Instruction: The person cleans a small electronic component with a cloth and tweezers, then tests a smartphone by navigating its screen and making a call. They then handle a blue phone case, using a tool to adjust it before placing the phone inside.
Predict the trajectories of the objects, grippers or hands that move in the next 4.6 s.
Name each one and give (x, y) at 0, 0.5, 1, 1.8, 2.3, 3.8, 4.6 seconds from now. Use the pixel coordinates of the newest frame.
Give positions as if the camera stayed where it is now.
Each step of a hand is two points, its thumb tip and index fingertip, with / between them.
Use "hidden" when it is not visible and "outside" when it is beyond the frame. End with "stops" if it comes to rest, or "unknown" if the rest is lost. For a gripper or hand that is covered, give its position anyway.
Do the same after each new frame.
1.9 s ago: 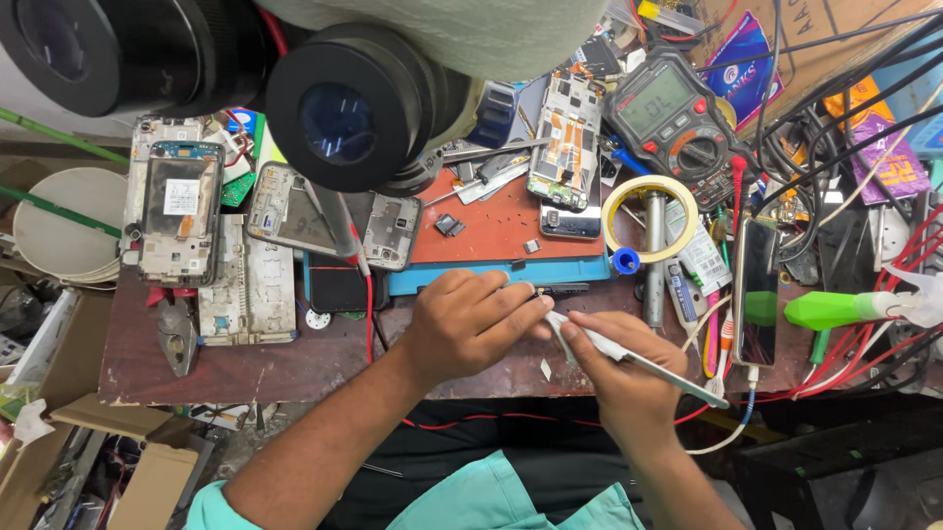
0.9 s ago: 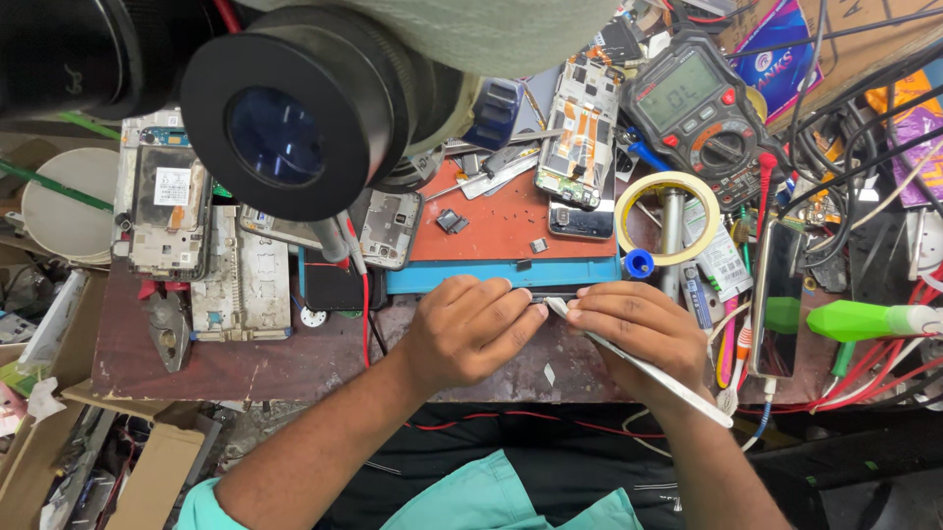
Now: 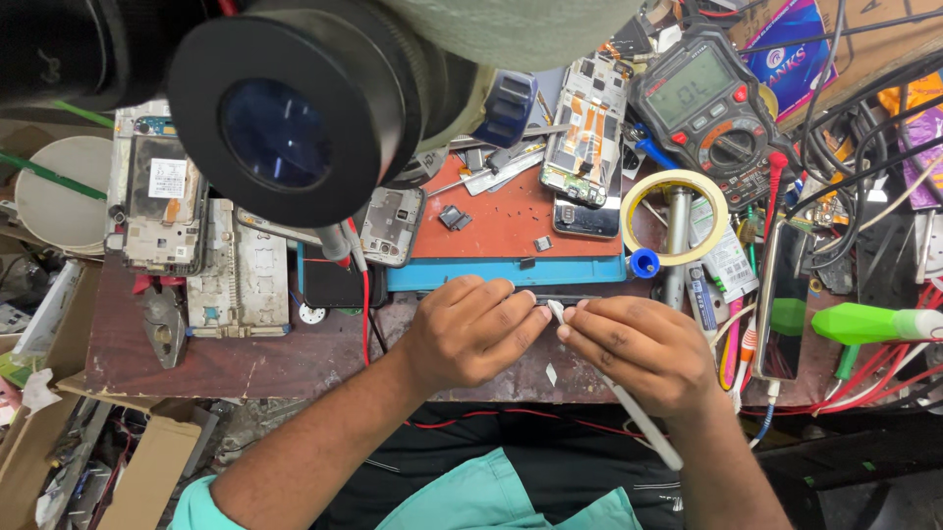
metal tweezers: (623, 397) (617, 386) (719, 304) (679, 329) (668, 401) (647, 398) (653, 394)
small white cleaning cloth: (557, 311) (553, 307) (637, 320) (598, 332) (587, 341) (557, 336) (556, 336)
right hand: (579, 346)/(568, 324) (581, 347)/(569, 320) (624, 315)/(632, 295) (600, 313)/(610, 306) (583, 330)/(601, 334) (565, 352)/(574, 335) (567, 345)/(575, 333)

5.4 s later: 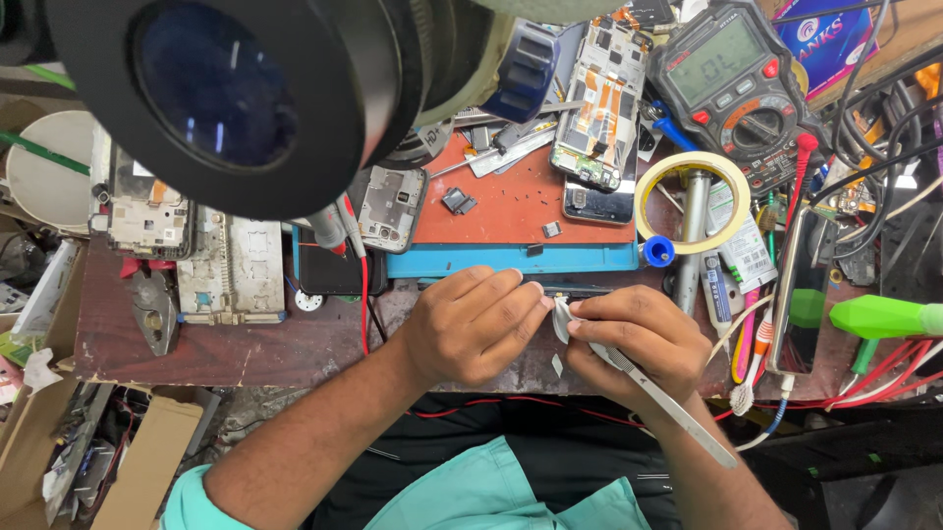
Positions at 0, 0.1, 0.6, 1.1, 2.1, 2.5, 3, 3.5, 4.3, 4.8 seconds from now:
metal tweezers: (653, 390) (653, 391) (653, 387) (684, 378) (658, 379) (658, 378) (655, 378) (663, 379) (662, 375) (658, 374)
left hand: (533, 314)/(539, 298) (535, 313)/(540, 299) (544, 321)/(536, 310) (529, 329)/(533, 317) (552, 311)/(554, 303) (555, 310)/(560, 301) stops
right hand: (571, 336)/(578, 321) (569, 335)/(579, 322) (573, 337)/(576, 323) (603, 376)/(592, 337) (593, 335)/(601, 320) (594, 334)/(598, 319) (595, 334)/(597, 319) (606, 331)/(604, 318) stops

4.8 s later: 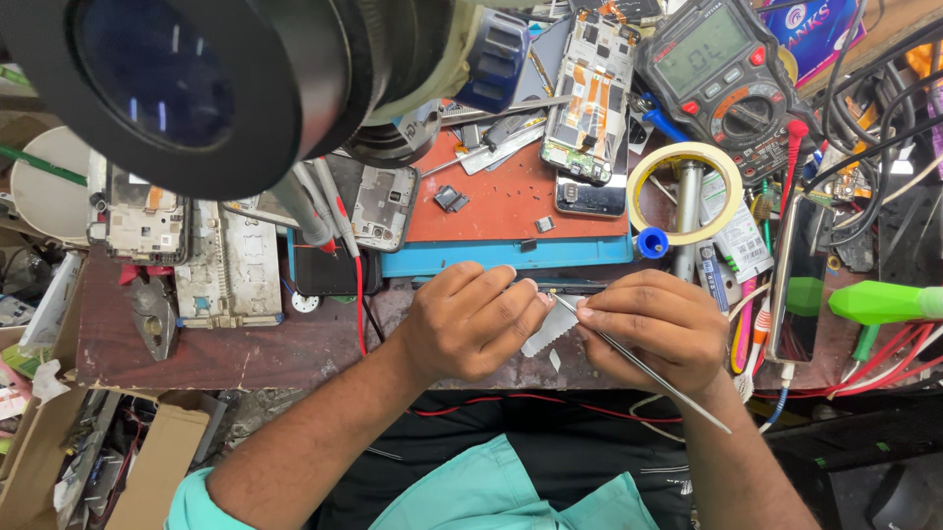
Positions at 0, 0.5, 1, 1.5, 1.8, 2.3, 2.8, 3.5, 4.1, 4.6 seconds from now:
metal tweezers: (639, 364) (646, 365) (638, 367) (646, 365) (640, 366) (639, 362) (668, 346) (641, 361) stops
right hand: (585, 323)/(585, 307) (589, 322)/(589, 309) (586, 321)/(585, 307) (589, 321)/(590, 307) (585, 319)/(582, 306) (581, 318)/(579, 304) (612, 308)/(617, 288) (588, 319)/(584, 303) stops

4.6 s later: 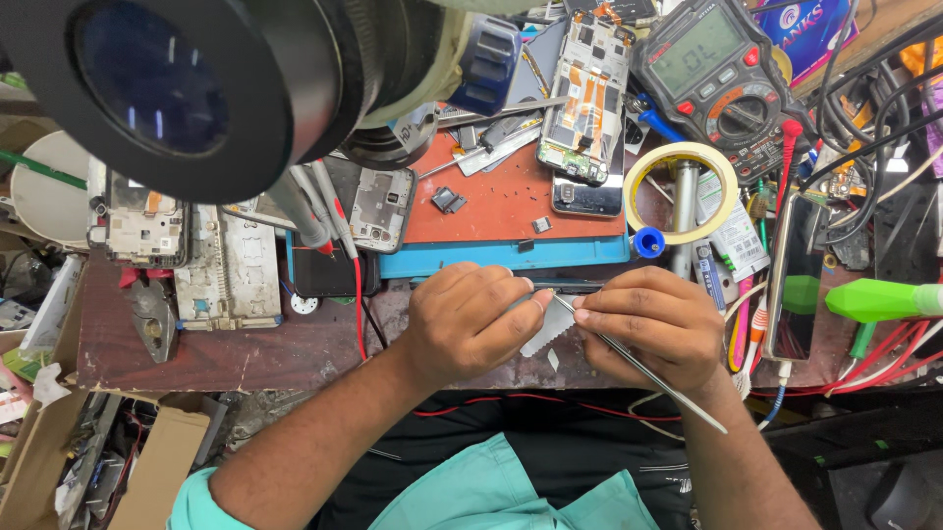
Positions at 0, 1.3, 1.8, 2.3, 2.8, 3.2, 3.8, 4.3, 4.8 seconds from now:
metal tweezers: (639, 367) (633, 374) (633, 373) (657, 357) (651, 352) (650, 348) (630, 368) (627, 375) (625, 377)
left hand: (546, 300)/(533, 305) (544, 298)/(530, 302) (549, 299)/(528, 300) (548, 292)/(540, 282) (550, 296)/(544, 273) (553, 301)/(544, 281) (549, 299)/(529, 275) (549, 299)/(525, 280) (548, 299)/(524, 283)
right hand: (583, 320)/(578, 307) (578, 326)/(581, 313) (581, 322)/(582, 311) (602, 313)/(605, 297) (597, 308)/(603, 294) (599, 302)/(606, 291) (578, 320)/(596, 318) (573, 322)/(589, 323) (573, 325)/(587, 323)

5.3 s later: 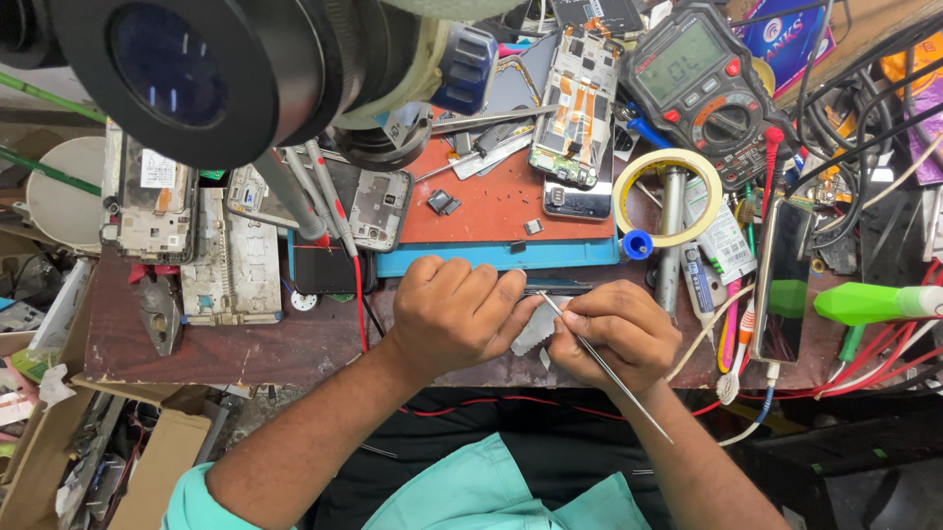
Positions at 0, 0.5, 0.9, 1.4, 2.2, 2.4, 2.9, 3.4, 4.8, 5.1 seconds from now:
metal tweezers: (606, 368) (606, 369) (607, 367) (635, 366) (712, 373) (704, 370) (658, 313) (633, 367) (635, 306) (631, 304)
smartphone with blue wallpaper: (532, 289) (532, 290) (531, 290) (529, 288) (530, 316) (536, 300) (518, 276) (498, 318) (519, 291) (515, 291)
left hand: (535, 293)/(510, 279) (536, 294)/(512, 280) (536, 293)/(510, 279) (518, 293)/(512, 273) (529, 299)/(572, 316) (520, 266)/(561, 285) (455, 226)/(554, 246) (458, 236)/(548, 306) (464, 223)/(559, 264) (461, 223)/(557, 261)
right hand: (558, 316)/(573, 317) (557, 317)/(572, 318) (558, 317)/(572, 317) (599, 310)/(616, 311) (741, 323)/(718, 269) (723, 311)/(705, 274) (613, 276)/(617, 270) (578, 333)/(595, 333) (598, 286)/(606, 281) (594, 284)/(603, 278)

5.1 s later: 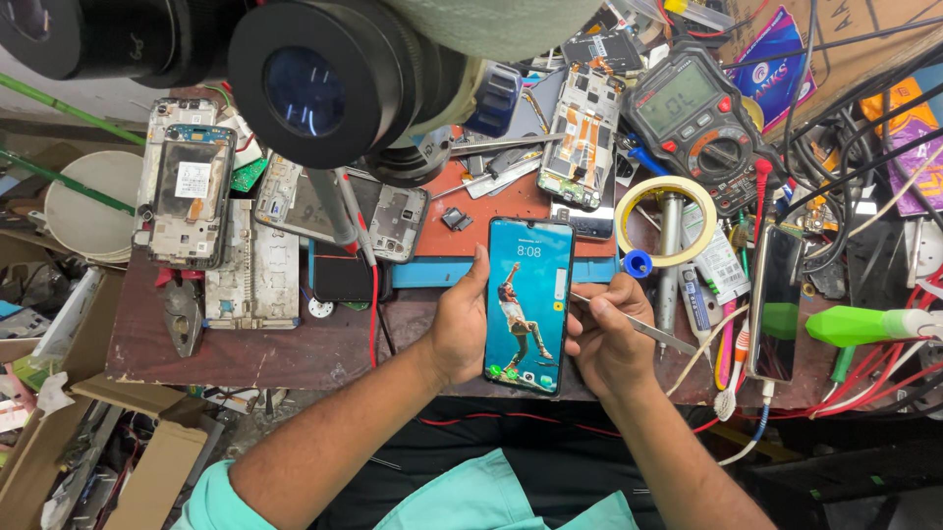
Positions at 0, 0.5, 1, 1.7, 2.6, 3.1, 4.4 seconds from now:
left hand: (476, 242)/(566, 281) (478, 243)/(567, 284) (477, 249)/(561, 304) (480, 249)/(563, 299) (478, 245)/(564, 293) (478, 246)/(565, 294) (467, 243)/(548, 285)
right hand: (601, 304)/(610, 299) (604, 306)/(610, 301) (607, 311)/(605, 305) (604, 306)/(605, 301) (598, 299)/(590, 292) (598, 298)/(590, 293) (594, 324)/(598, 316)

